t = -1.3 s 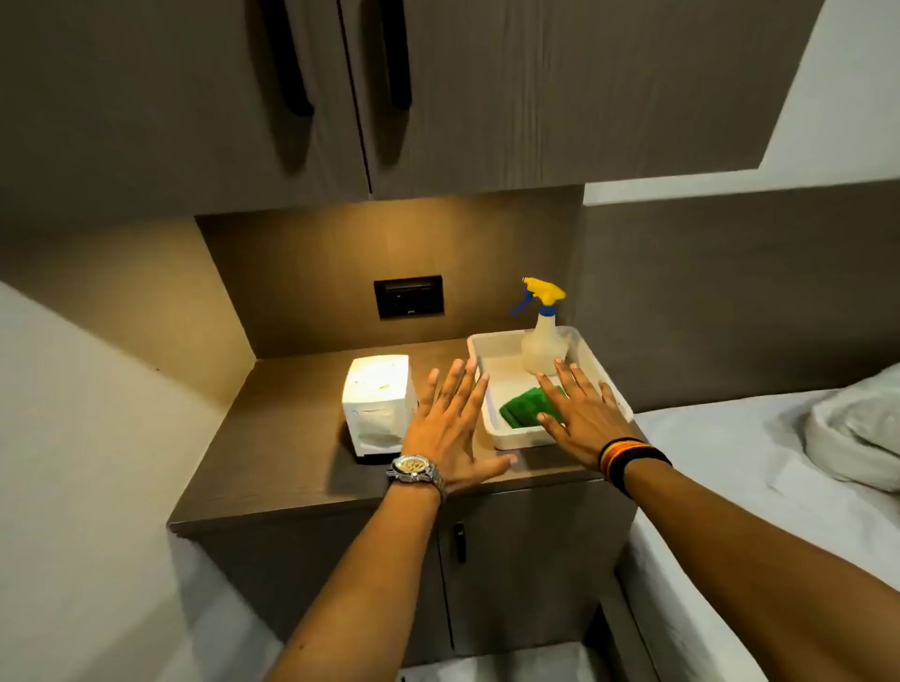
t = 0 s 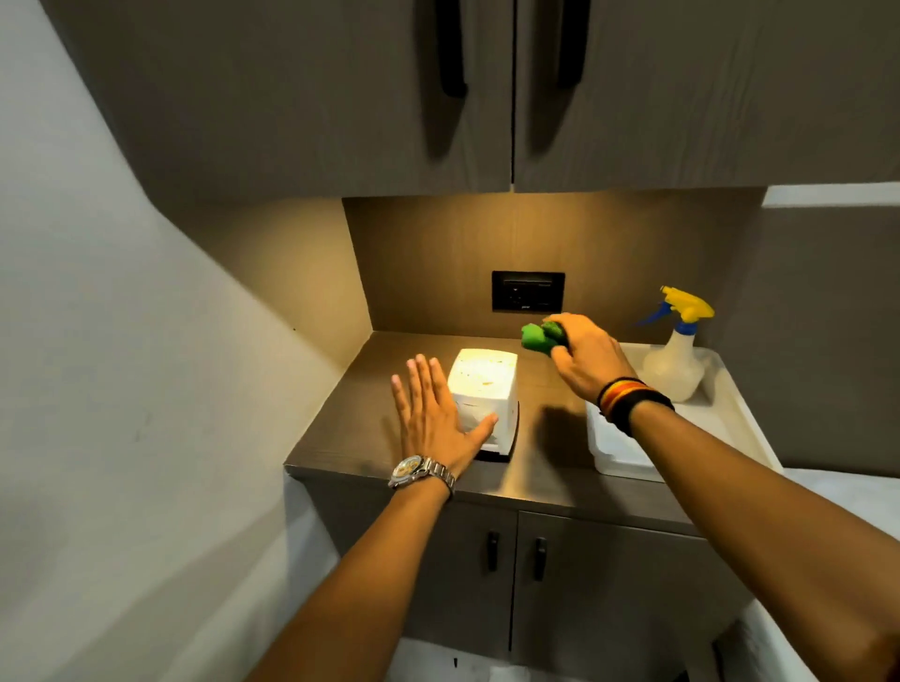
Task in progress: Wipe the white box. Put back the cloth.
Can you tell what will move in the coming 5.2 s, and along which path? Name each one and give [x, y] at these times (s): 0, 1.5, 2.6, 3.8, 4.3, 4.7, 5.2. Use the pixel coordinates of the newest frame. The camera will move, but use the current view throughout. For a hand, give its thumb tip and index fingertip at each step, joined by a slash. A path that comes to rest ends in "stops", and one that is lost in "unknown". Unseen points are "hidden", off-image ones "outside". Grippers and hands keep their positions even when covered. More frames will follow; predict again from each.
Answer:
green cloth: [543, 336] [490, 382] [494, 392] [462, 373] [566, 383] [551, 404] [533, 380]
left hand: [497, 414]/[431, 360] [516, 424]/[458, 372] [521, 428]/[460, 371] [519, 423]/[474, 377] [500, 429]/[469, 360] [511, 369]/[499, 335] [511, 371]/[505, 350]
right hand: [560, 350]/[550, 324] [493, 418]/[480, 361] [522, 403]/[480, 383] [484, 379]/[450, 362] [579, 389]/[559, 356] [548, 416]/[561, 393] [535, 400]/[538, 371]

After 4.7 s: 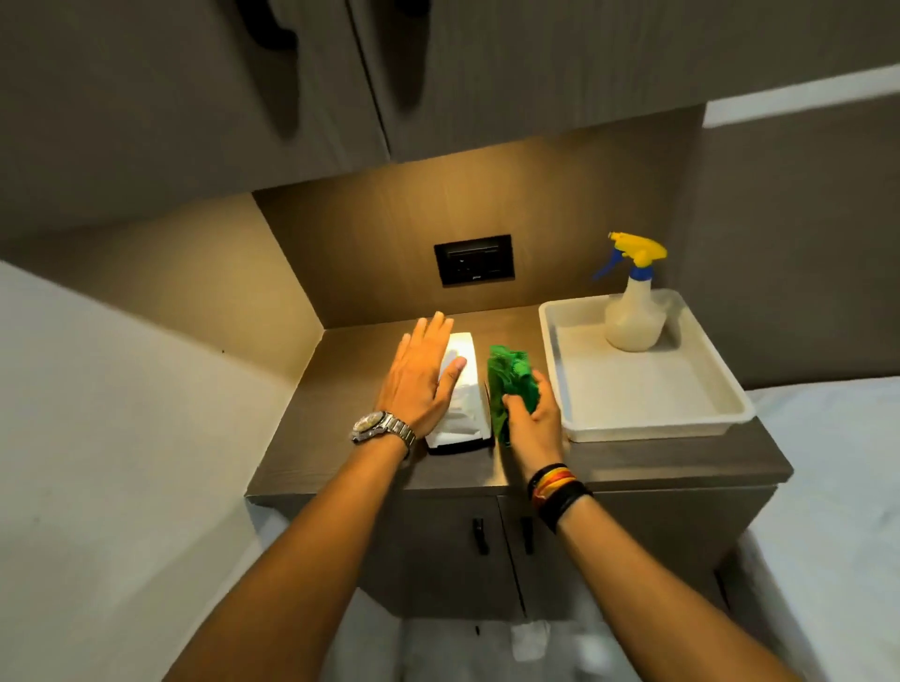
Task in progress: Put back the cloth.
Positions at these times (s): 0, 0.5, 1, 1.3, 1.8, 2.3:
green cloth: [510, 384] [493, 358] [482, 399] [476, 348] [513, 394] [620, 365]
left hand: [461, 355]/[445, 319] [463, 356]/[456, 332] [450, 360]/[451, 335] [452, 359]/[451, 335] [453, 361]/[451, 336] [560, 375]/[555, 342]
right hand: [508, 398]/[520, 370] [495, 380]/[496, 348] [481, 441]/[498, 380] [487, 386]/[489, 334] [528, 431]/[522, 372] [645, 373]/[623, 348]

